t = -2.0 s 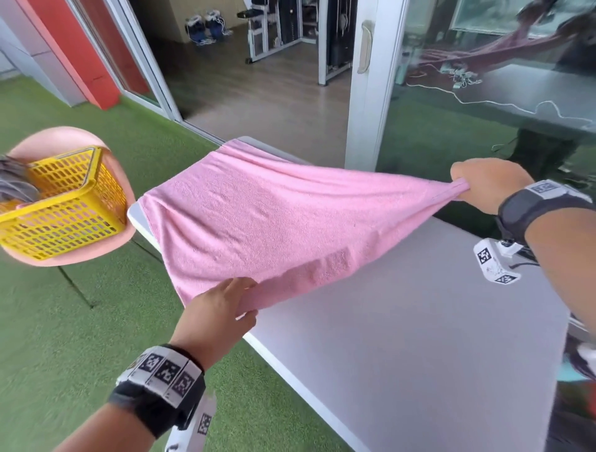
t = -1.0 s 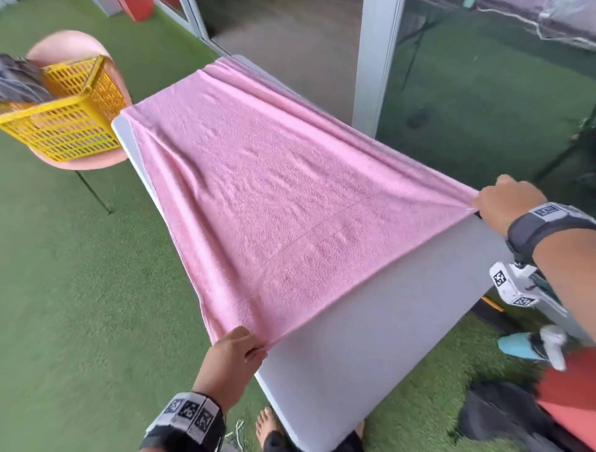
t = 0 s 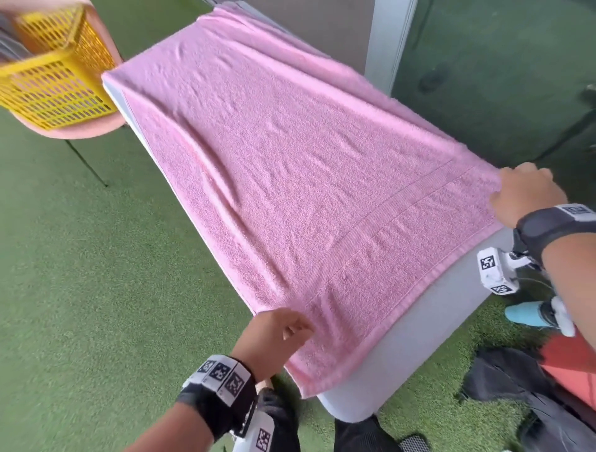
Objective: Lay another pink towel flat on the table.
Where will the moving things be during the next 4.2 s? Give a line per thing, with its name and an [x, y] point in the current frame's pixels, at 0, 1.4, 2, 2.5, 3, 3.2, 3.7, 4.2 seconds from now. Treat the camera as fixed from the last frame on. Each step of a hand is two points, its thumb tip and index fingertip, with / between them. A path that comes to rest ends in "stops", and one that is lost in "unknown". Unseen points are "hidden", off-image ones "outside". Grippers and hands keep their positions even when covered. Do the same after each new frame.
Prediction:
pink towel: [284, 168] [284, 168] [284, 168] [268, 121] [229, 108] [233, 100] [233, 100] [262, 104]
left hand: [308, 330]/[314, 329] [130, 167]/[139, 163] [111, 109]/[122, 93] [110, 84]/[118, 81] [89, 84]/[94, 91] [103, 59]/[109, 66] [188, 4]/[193, 11] [235, 2]/[236, 5]
right hand: [500, 194]/[502, 181] [231, 168]/[230, 172] [114, 119]/[124, 118] [129, 114]/[128, 116] [118, 116]/[118, 118] [143, 93]/[138, 97] [246, 37]/[243, 41] [305, 37]/[300, 43]

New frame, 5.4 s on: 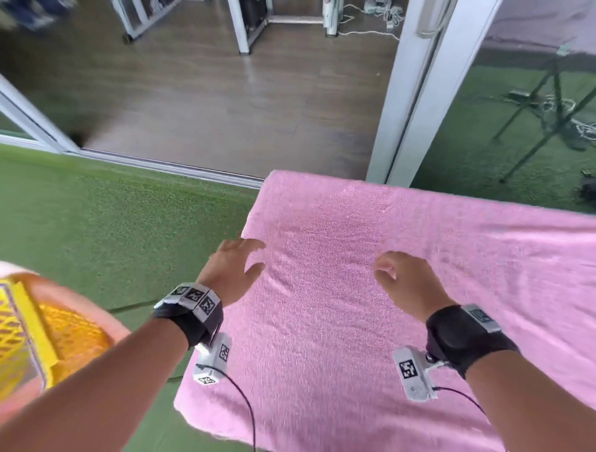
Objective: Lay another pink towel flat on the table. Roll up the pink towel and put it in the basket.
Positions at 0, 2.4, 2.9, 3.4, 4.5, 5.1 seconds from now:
pink towel: [466, 289] [466, 289] [466, 289] [466, 289] [400, 325] [400, 326]

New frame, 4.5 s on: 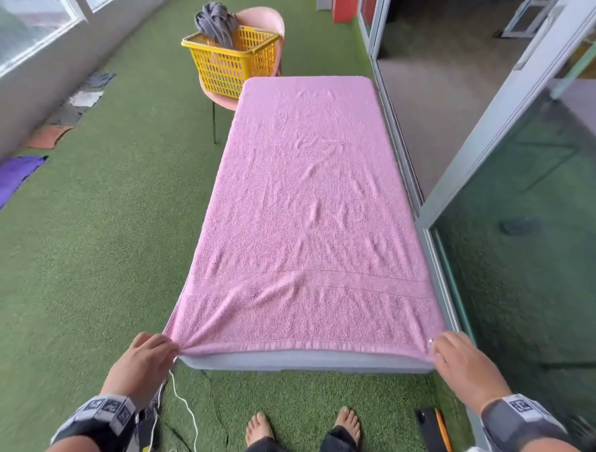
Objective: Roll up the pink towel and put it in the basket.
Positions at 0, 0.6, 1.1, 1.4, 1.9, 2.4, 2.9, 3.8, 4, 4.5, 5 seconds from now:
left hand: [171, 365]/[175, 357] [177, 348]/[176, 350] [187, 313]/[183, 316] [201, 352]/[209, 329] [193, 334]/[193, 337] [195, 335]/[202, 326] [197, 348]/[202, 335] [200, 324]/[200, 321] [199, 341]/[206, 321] [207, 334]/[203, 331] [200, 337]/[202, 336]
right hand: [431, 354]/[430, 357] [440, 338]/[445, 350] [434, 326]/[439, 327] [428, 345]/[418, 326] [423, 333]/[427, 343] [423, 326]/[421, 332] [428, 331]/[427, 334] [424, 325]/[420, 328] [423, 341]/[416, 330] [420, 323]/[426, 338] [421, 336]/[421, 339]

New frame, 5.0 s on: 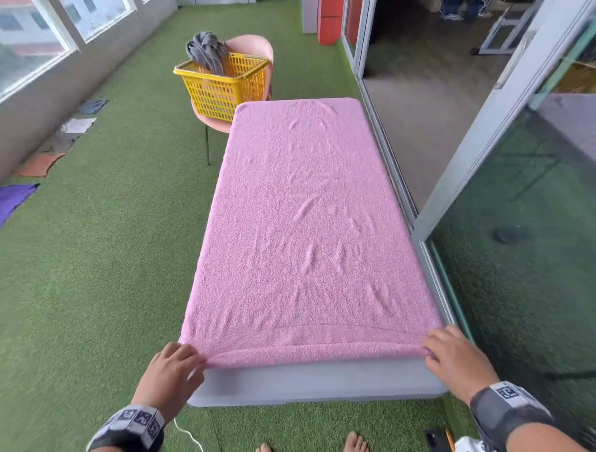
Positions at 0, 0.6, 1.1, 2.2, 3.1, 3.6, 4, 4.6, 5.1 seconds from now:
left hand: [202, 373]/[203, 372] [210, 382]/[208, 375] [202, 381]/[201, 378] [209, 354]/[210, 353] [212, 347]/[211, 343] [211, 359]/[209, 361] [209, 344]/[213, 338] [212, 354]/[207, 360] [212, 348]/[217, 335]
right hand: [427, 358]/[427, 362] [427, 347]/[424, 354] [423, 352]/[433, 363] [423, 344]/[425, 348] [417, 332]/[418, 337] [418, 345]/[430, 354] [422, 333]/[417, 333] [415, 334]/[431, 352] [427, 348]/[416, 331]

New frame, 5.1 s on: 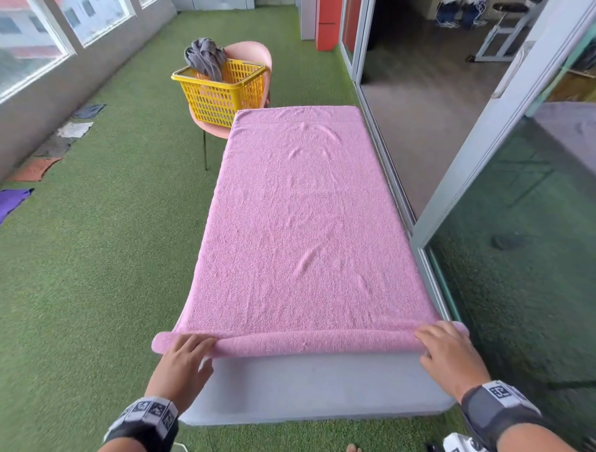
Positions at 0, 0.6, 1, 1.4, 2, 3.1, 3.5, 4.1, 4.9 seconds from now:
pink towel: [304, 235] [303, 239] [303, 239] [303, 248] [303, 246] [304, 257] [305, 251] [306, 263] [307, 264]
left hand: [208, 365]/[214, 350] [211, 352]/[212, 350] [210, 377]/[214, 359] [210, 365]/[207, 366] [206, 386]/[206, 374] [214, 366]/[204, 376] [208, 342]/[212, 341] [214, 369]/[207, 371] [213, 365]/[211, 365]
right hand: [430, 364]/[417, 346] [421, 344]/[421, 346] [423, 358]/[416, 354] [416, 342]/[429, 358] [419, 359]/[414, 355] [416, 343]/[428, 359] [416, 338]/[411, 337] [411, 350]/[429, 363] [418, 353]/[433, 358]

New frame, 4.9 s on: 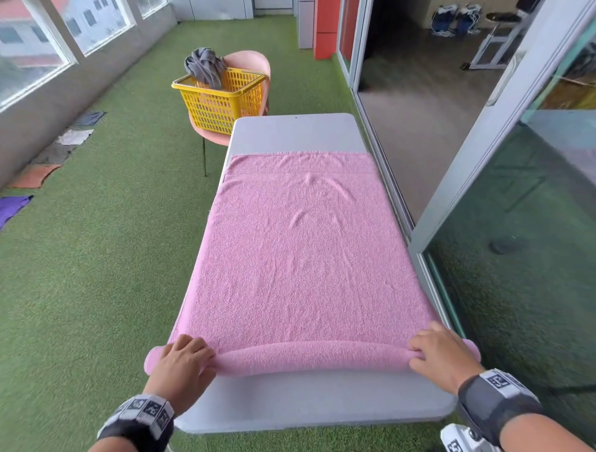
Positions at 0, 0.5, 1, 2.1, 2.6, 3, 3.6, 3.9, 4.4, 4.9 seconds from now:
pink towel: [305, 269] [307, 267] [306, 268] [305, 276] [308, 282] [307, 279] [308, 284] [309, 281] [308, 291] [309, 284]
left hand: [212, 372]/[210, 372] [216, 348]/[217, 346] [216, 369]/[215, 360] [220, 373]/[214, 367] [219, 358]/[220, 348] [220, 376]/[221, 358] [221, 352]/[222, 349] [226, 368]/[227, 348] [225, 353]/[217, 361] [226, 368]/[226, 344]
right hand: [417, 358]/[431, 363] [411, 334]/[413, 336] [413, 353]/[410, 350] [409, 350]/[411, 352] [411, 338]/[413, 342] [413, 356]/[400, 336] [406, 341]/[409, 351] [409, 353]/[397, 339] [403, 344]/[411, 357] [408, 350]/[397, 335]

